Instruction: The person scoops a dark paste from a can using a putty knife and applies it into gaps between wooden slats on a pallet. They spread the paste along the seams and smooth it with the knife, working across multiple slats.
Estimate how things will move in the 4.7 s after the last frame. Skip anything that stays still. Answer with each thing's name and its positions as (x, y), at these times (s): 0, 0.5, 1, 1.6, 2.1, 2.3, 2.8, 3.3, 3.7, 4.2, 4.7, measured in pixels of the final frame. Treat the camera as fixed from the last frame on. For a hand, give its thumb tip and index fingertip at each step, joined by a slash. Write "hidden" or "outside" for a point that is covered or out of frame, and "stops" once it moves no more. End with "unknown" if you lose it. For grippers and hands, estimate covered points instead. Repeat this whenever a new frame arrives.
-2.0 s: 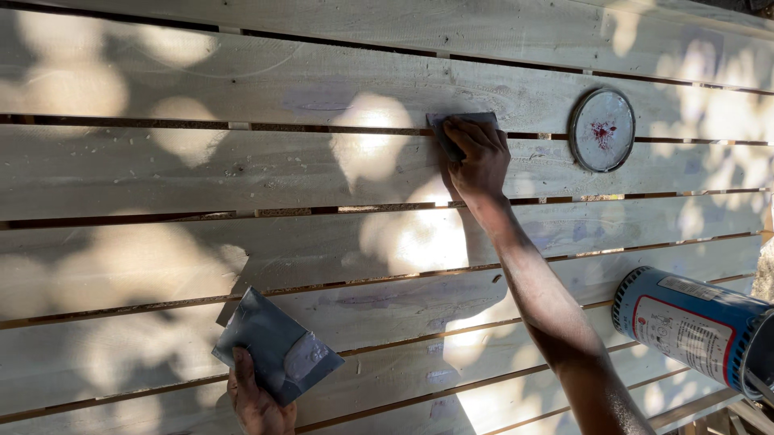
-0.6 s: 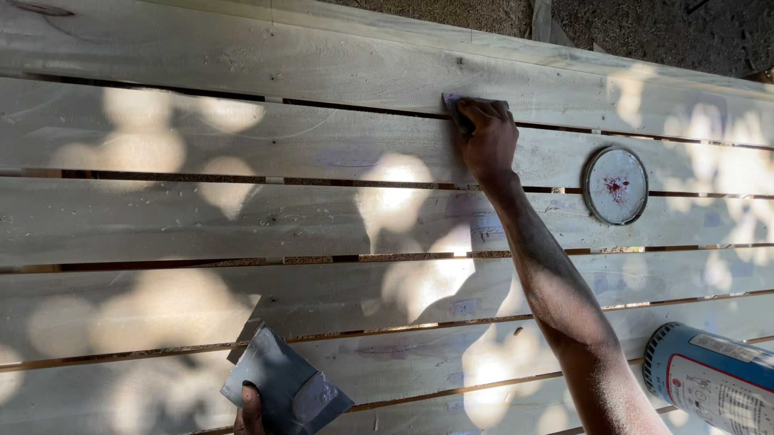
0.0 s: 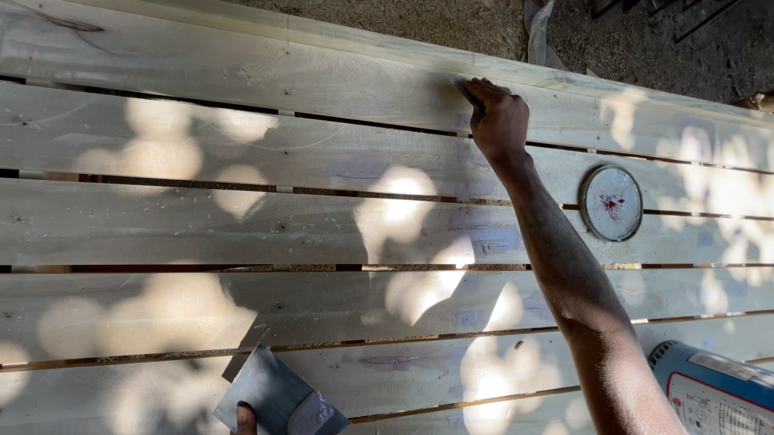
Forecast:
large metal scraper plate: (278, 398) (271, 404) (274, 390) (269, 411) (339, 433) outside outside (381, 385) outside outside outside
small metal putty scraper: (468, 93) (465, 99) (470, 80) (455, 116) outside outside outside outside outside outside outside
left hand: (246, 380)/(267, 364) (242, 381)/(262, 366) (239, 378)/(259, 363) (226, 405)/(249, 372) outside/(288, 428) outside outside (392, 363)/(382, 363) outside outside outside
right hand: (474, 101)/(462, 93) (471, 103)/(459, 91) (475, 96)/(459, 87) (472, 115)/(457, 109) outside outside outside outside outside outside outside

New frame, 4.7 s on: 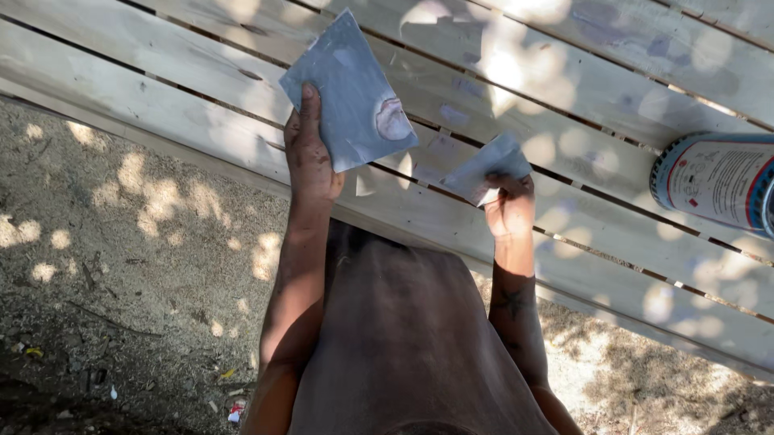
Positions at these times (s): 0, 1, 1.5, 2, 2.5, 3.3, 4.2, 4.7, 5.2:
large metal scraper plate: (348, 93) (381, 147) (357, 115) (322, 129) (314, 123) (317, 127) (299, 120) (305, 132) (305, 132)
small metal putty scraper: (487, 169) (409, 190) (423, 168) (382, 175) (376, 172) (346, 165) (326, 173) (313, 191) (318, 198)
left hand: (306, 97)/(331, 85) (388, 137)/(375, 145) (334, 106)/(349, 109) (287, 128)/(311, 110) (288, 104)/(310, 115) (293, 119)/(317, 135) (283, 114)/(309, 134) (280, 114)/(306, 134) (269, 107)/(298, 121)
right hand: (498, 182)/(504, 159) (407, 185)/(407, 177) (435, 198)/(427, 177) (392, 195)/(371, 172) (414, 198)/(381, 171) (363, 177)/(353, 173) (341, 161)/(332, 160) (320, 160)/(313, 162) (326, 168)/(316, 165)

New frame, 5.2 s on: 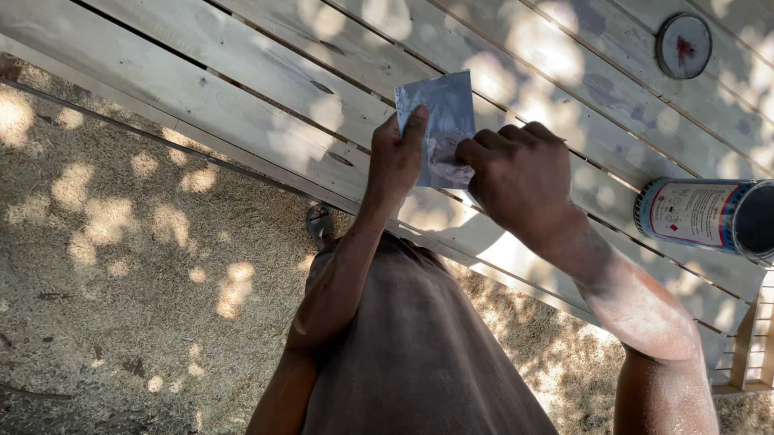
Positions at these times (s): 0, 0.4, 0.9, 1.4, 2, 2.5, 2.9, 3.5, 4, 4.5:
large metal scraper plate: (437, 128) (428, 119) (435, 132) (428, 138) (392, 117) (404, 138) (412, 129) (398, 121) (395, 108) (391, 92)
small metal putty scraper: (466, 181) (468, 179) (456, 185) (516, 120) (501, 163) (452, 155) (486, 117) (422, 155) (476, 173) (455, 130)
left hand: (415, 100)/(423, 119) (418, 103)/(421, 130) (418, 103)/(423, 127) (412, 110)/(426, 113) (371, 96)/(390, 99) (390, 105)/(401, 109) (413, 99)/(410, 110) (417, 104)/(401, 110) (402, 79)/(394, 89) (361, 90)/(374, 79)
right hand: (484, 153)/(474, 150) (484, 152)/(474, 151) (483, 161)/(472, 156) (531, 138)/(500, 123) (507, 179)/(497, 164) (465, 153)/(460, 140) (509, 129)/(497, 120) (432, 154)/(427, 144) (482, 177)/(487, 162) (463, 146)/(454, 136)

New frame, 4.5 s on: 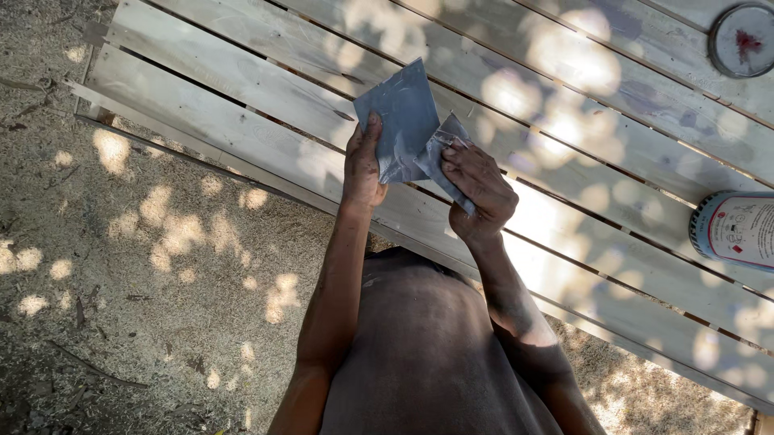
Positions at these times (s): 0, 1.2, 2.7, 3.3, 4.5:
large metal scraper plate: (400, 122) (364, 164) (410, 177) (404, 187) (367, 202)
small metal putty scraper: (447, 160) (460, 224) (467, 228) (516, 259) (528, 269)
left hand: (369, 122)/(386, 110) (344, 143)/(362, 135) (384, 179)/(395, 169) (379, 187)/(385, 175) (342, 207)/(354, 192)
right hand: (456, 175)/(446, 165) (469, 237)/(475, 216) (441, 248)/(451, 233) (521, 270)/(511, 256) (531, 284)/(524, 264)

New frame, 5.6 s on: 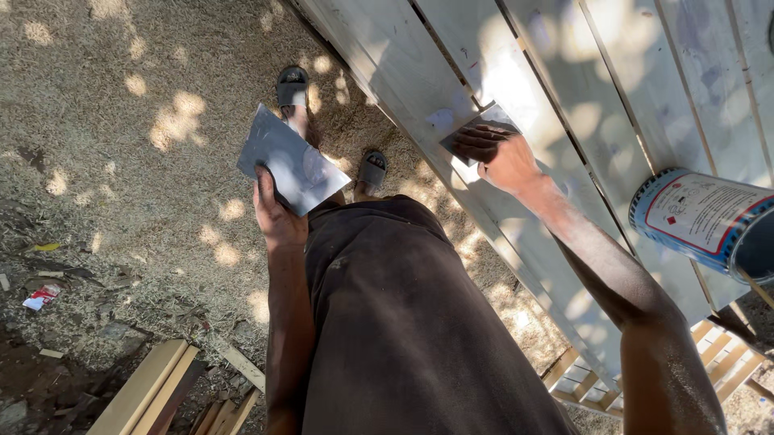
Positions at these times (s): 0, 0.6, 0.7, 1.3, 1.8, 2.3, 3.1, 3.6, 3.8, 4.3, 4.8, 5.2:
large metal scraper plate: (291, 162) (299, 165) (303, 165) (302, 160) (297, 70) outside outside outside outside outside outside outside
small metal putty scraper: (480, 133) (476, 125) (469, 119) (459, 142) (376, 100) outside outside outside outside outside outside outside
left hand: (259, 166)/(276, 144) (263, 172)/(285, 146) (265, 176)/(288, 151) (269, 174)/(284, 152) (262, 89)/(286, 73) outside outside outside outside outside outside outside
right hand: (486, 149)/(457, 136) (472, 129)/(450, 124) (457, 127)/(442, 125) (442, 144)/(433, 142) (376, 130)/(346, 106) outside (317, 6)/outside (298, 13)/outside (302, 20)/outside outside outside outside

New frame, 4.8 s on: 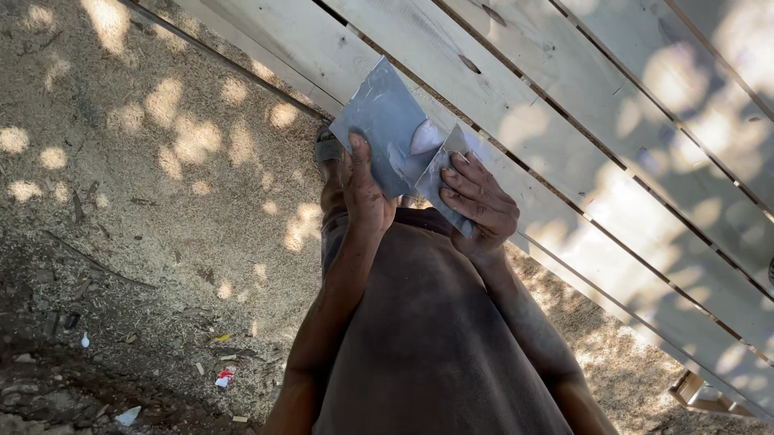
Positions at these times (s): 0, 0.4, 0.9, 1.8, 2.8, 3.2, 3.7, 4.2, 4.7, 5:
large metal scraper plate: (387, 128) (360, 139) (410, 124) (312, 169) (326, 161) (333, 161) (333, 150) (334, 124) (395, 38) (458, 15)
small metal putty scraper: (450, 179) (483, 167) (462, 180) (471, 155) (470, 166) (466, 156) (517, 142) (524, 148) (567, 96) (586, 71)
left hand: (352, 146)/(369, 122) (327, 158)/(340, 148) (387, 132)/(404, 142) (282, 186)/(288, 169) (293, 172)/(304, 157) (299, 165)/(310, 149) (302, 148)/(313, 139) (306, 114)/(316, 109) (373, 15)/(375, 15) outside
right hand: (452, 197)/(444, 191) (486, 184)/(465, 170) (483, 197)/(448, 186) (476, 178)/(455, 169) (462, 180)/(451, 169) (456, 173)/(450, 158) (503, 149)/(506, 135) (529, 162)/(521, 146) (563, 109)/(563, 88) (585, 84)/(585, 62)

